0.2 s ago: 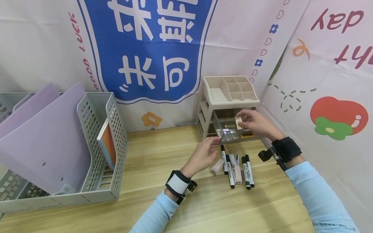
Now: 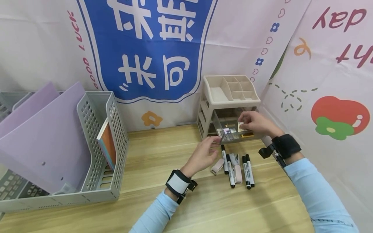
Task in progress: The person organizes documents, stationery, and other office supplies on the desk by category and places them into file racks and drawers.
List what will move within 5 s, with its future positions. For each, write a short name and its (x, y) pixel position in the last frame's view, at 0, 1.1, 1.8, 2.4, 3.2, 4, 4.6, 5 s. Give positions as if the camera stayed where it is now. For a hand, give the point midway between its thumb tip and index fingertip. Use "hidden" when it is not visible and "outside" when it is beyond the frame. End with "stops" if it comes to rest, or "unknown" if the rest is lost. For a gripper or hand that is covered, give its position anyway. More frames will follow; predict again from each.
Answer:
translucent top drawer: (234, 127) (242, 127) (232, 114) stops
translucent middle drawer: hidden (222, 128) (222, 128) (226, 126) (236, 138) (236, 138) (235, 138) (232, 139)
black-capped white marker: (250, 171) (250, 171) (250, 171) (250, 171) (250, 171) (251, 167) (267, 157) (237, 140)
left hand: (214, 145) (212, 106) (211, 105) (211, 104) (208, 126) (214, 151) stops
right hand: (234, 126) (247, 132) (231, 112) (229, 123) (245, 161) (244, 173) (259, 157) (229, 141)

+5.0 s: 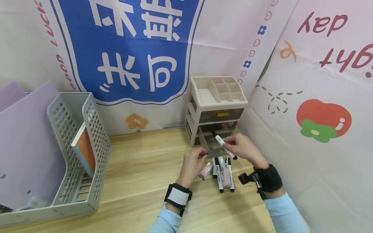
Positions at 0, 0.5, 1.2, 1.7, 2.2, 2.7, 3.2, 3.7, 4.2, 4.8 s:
black-capped white marker: (224, 145) (206, 139) (203, 141) stops
black-capped white marker: (230, 175) (230, 175) (230, 175) (232, 175) (237, 177) (241, 175) (221, 146) (210, 139) (207, 141) (206, 141)
right hand: (217, 145) (203, 140) (210, 136) (227, 174) (232, 177) (235, 174) (217, 146) (205, 139) (204, 140) (213, 176)

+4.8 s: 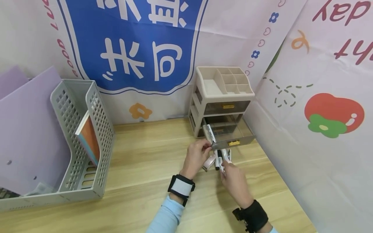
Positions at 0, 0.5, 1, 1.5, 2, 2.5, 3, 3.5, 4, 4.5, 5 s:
black-capped white marker: (221, 162) (220, 160) (229, 171) (229, 142) (216, 129) (214, 133) stops
black-capped white marker: (217, 161) (217, 161) (217, 161) (217, 161) (217, 161) (217, 161) (217, 161) (214, 161) (219, 163) (234, 157) (226, 130)
right hand: (216, 168) (216, 170) (225, 175) (227, 146) (214, 132) (212, 131) (215, 160) (212, 161) (218, 172) (234, 168) (225, 136)

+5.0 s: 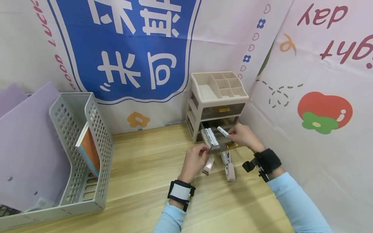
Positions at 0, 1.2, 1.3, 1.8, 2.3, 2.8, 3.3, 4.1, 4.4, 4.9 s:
translucent middle drawer: (225, 138) (227, 137) (224, 133) (219, 123) stops
translucent bottom drawer: hidden (201, 137) (201, 137) (215, 134) (220, 142) stops
pink mini stapler: (230, 172) (230, 172) (230, 172) (230, 172) (230, 172) (230, 172) (233, 178) (217, 142) (209, 144) (206, 147)
left hand: (203, 151) (200, 104) (200, 104) (200, 105) (200, 102) (200, 123) (204, 156) stops
right hand: (224, 139) (225, 143) (222, 139) (218, 132) (218, 145) (230, 168) (227, 176) (211, 139) (203, 142) (204, 146)

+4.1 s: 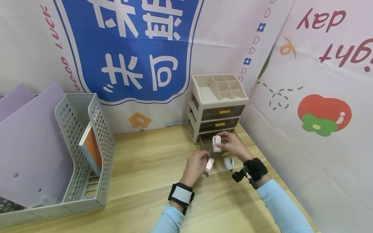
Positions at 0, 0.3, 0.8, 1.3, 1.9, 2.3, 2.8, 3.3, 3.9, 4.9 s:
pink mini stapler: (217, 144) (209, 145) (207, 148) stops
pink mini stapler: (209, 166) (209, 166) (209, 166) (209, 166) (212, 169) (221, 156) (216, 146) (213, 148) stops
white mini stapler: (228, 163) (228, 163) (228, 163) (228, 163) (228, 163) (228, 163) (228, 163) (228, 163) (228, 165) (224, 145)
right hand: (212, 141) (204, 144) (204, 147) (207, 163) (209, 169) (219, 153) (210, 143) (210, 148) (225, 157) (217, 139)

